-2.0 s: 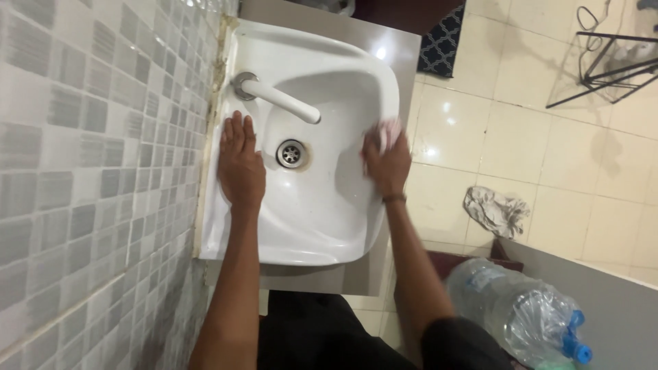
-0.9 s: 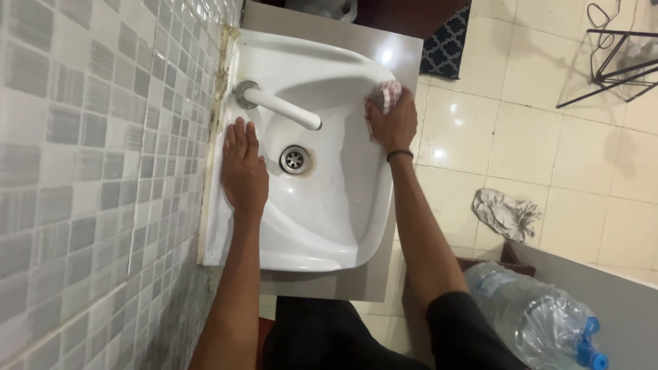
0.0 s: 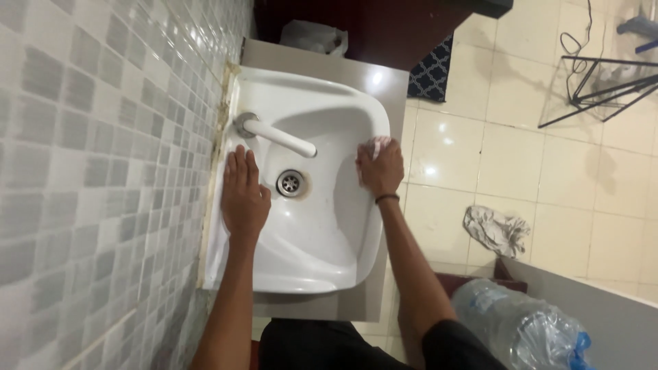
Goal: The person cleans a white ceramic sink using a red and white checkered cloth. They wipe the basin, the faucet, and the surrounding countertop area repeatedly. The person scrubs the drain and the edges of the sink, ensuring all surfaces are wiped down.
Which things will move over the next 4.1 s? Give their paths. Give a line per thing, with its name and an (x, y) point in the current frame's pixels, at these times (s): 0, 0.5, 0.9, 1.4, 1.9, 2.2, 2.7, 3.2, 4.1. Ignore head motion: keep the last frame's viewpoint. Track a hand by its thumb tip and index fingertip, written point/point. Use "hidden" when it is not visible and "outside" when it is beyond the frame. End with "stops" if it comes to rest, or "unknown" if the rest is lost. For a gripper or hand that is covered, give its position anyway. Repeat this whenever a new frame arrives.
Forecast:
red and white checkered cloth: (376, 149) (367, 106) (380, 149) (362, 251) (379, 141) (376, 115) (382, 186) (360, 249) (374, 110)
left hand: (257, 185)/(248, 151) (253, 181)/(251, 150) (258, 176)/(253, 148) (255, 173)/(250, 145) (255, 172)/(253, 145) (255, 169)/(254, 143) (262, 173)/(256, 144) (261, 194)/(254, 162) (260, 192)/(250, 167)
right hand: (360, 149)/(383, 146) (355, 120)/(367, 97) (367, 153)/(376, 145) (349, 248)/(365, 243) (361, 144)/(385, 141) (360, 125)/(377, 114) (364, 190)/(376, 187) (349, 247)/(369, 247) (353, 123)/(373, 100)

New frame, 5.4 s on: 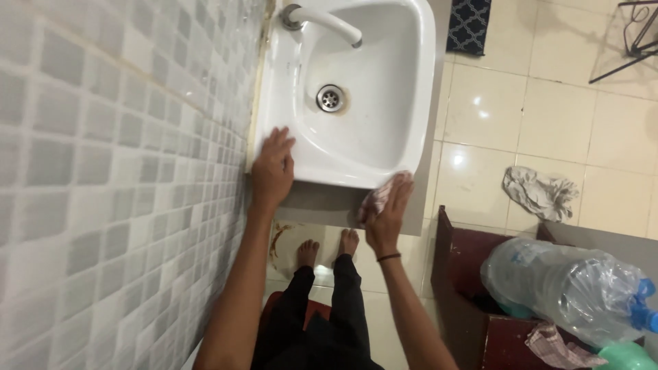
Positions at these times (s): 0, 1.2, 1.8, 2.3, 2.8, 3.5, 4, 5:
red and white checkered cloth: (380, 196) (398, 180) (301, 157) (287, 144) (293, 100) (288, 84) (286, 100) (287, 90)
left hand: (286, 155)/(294, 139) (300, 195)/(295, 165) (308, 229)/(300, 214) (295, 212)/(296, 202) (292, 210)/(292, 200) (284, 140)/(280, 129) (284, 149)/(276, 131) (286, 146)/(274, 132)
right hand: (373, 196)/(402, 176) (387, 183)/(399, 157) (282, 175)/(283, 137) (263, 152)/(282, 122) (275, 100)/(284, 73) (280, 98)/(282, 60) (278, 115)/(272, 88) (277, 105)/(279, 76)

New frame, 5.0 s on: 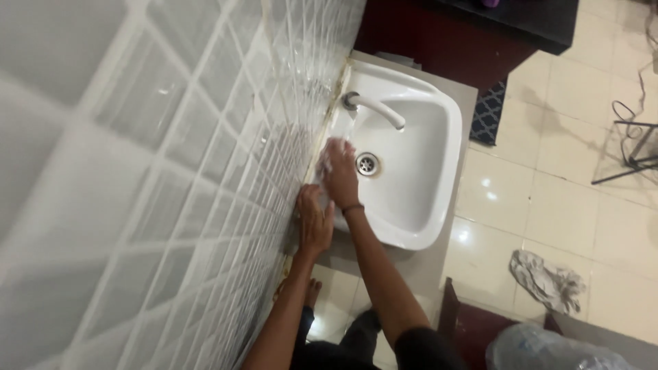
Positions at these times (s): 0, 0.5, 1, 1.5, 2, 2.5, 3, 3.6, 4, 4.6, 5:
red and white checkered cloth: (334, 154) (405, 223) (359, 221) (373, 269) (427, 231) (439, 202) (448, 107) (448, 184) (463, 150) (436, 156) (415, 194)
left hand: (330, 201)/(322, 188) (319, 196)/(318, 183) (317, 202)/(318, 189) (372, 231)/(380, 222) (415, 230)/(416, 216) (344, 171)/(339, 145) (350, 163)/(334, 136) stops
right hand: (324, 164)/(330, 143) (394, 220)/(403, 209) (345, 227)/(350, 212) (389, 268)/(394, 253) (430, 220)/(444, 209) (420, 201)/(449, 182) (433, 111)/(456, 91) (436, 191)/(440, 172) (457, 156)/(463, 137) (414, 170)/(417, 162) (403, 203)/(403, 200)

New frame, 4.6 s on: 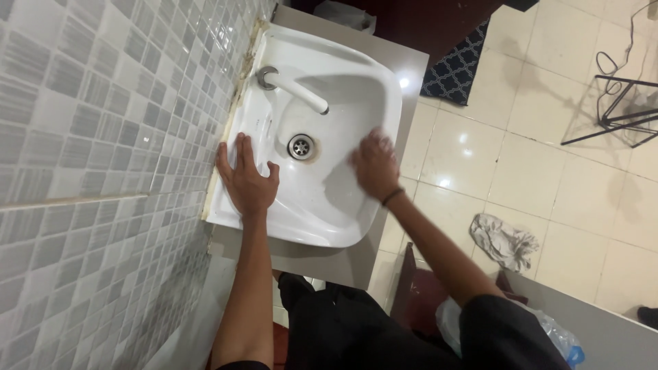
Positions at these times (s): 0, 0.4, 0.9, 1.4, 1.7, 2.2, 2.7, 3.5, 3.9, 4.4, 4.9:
red and white checkered cloth: (377, 147) (350, 192) (316, 203) (316, 167) (316, 200) (312, 202) (294, 175) (290, 182) (286, 172) (286, 169) (287, 175)
right hand: (353, 163)/(358, 153) (336, 202)/(337, 198) (315, 214)/(325, 211) (314, 171)/(311, 168) (321, 201)/(312, 199) (305, 204)/(307, 204) (295, 179)/(288, 171) (290, 186)/(283, 176) (285, 178)/(279, 166) (286, 176)/(279, 156) (288, 181)/(281, 163)

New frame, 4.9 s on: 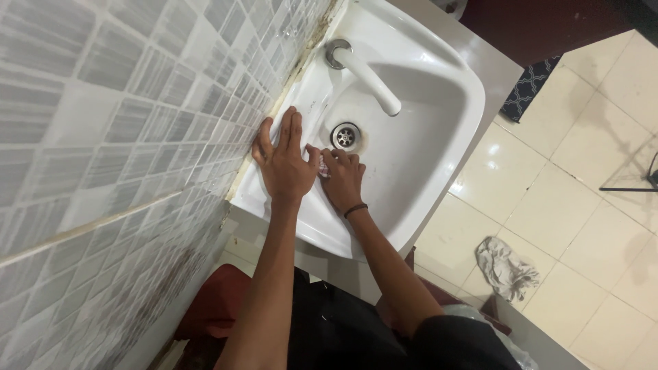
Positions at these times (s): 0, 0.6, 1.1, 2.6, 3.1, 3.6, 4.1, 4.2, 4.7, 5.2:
red and white checkered cloth: (325, 166) (350, 233) (419, 190) (486, 125) (406, 235) (426, 211) (476, 114) (479, 108) (433, 190) (474, 114)
left hand: (308, 148)/(297, 114) (305, 153)/(295, 120) (307, 156)/(301, 124) (315, 144)/(309, 106) (314, 151)/(304, 108) (315, 148)/(302, 110) (315, 147)/(311, 106) stops
right hand: (324, 173)/(322, 152) (341, 236)/(348, 229) (403, 194)/(413, 175) (461, 128)/(512, 114) (388, 232)/(415, 229) (428, 209)/(431, 203) (475, 114)/(491, 107) (480, 107)/(495, 100) (416, 188)/(456, 185) (458, 112)/(492, 102)

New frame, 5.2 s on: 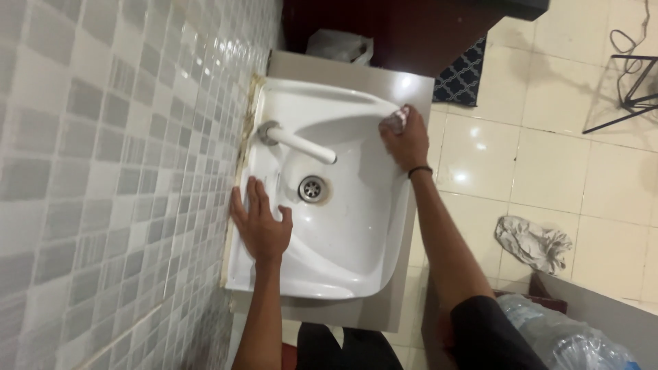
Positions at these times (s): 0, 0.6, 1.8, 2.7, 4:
red and white checkered cloth: (396, 121) (396, 206) (394, 121) (278, 90) (347, 100)
left hand: (277, 207)/(258, 181) (287, 210)/(259, 186) (287, 205)/(263, 180) (292, 208)/(271, 185) (293, 206)/(273, 184)
right hand: (381, 127)/(406, 106) (380, 212)/(409, 199) (378, 135)/(402, 110) (276, 114)/(280, 88) (335, 117)/(329, 87)

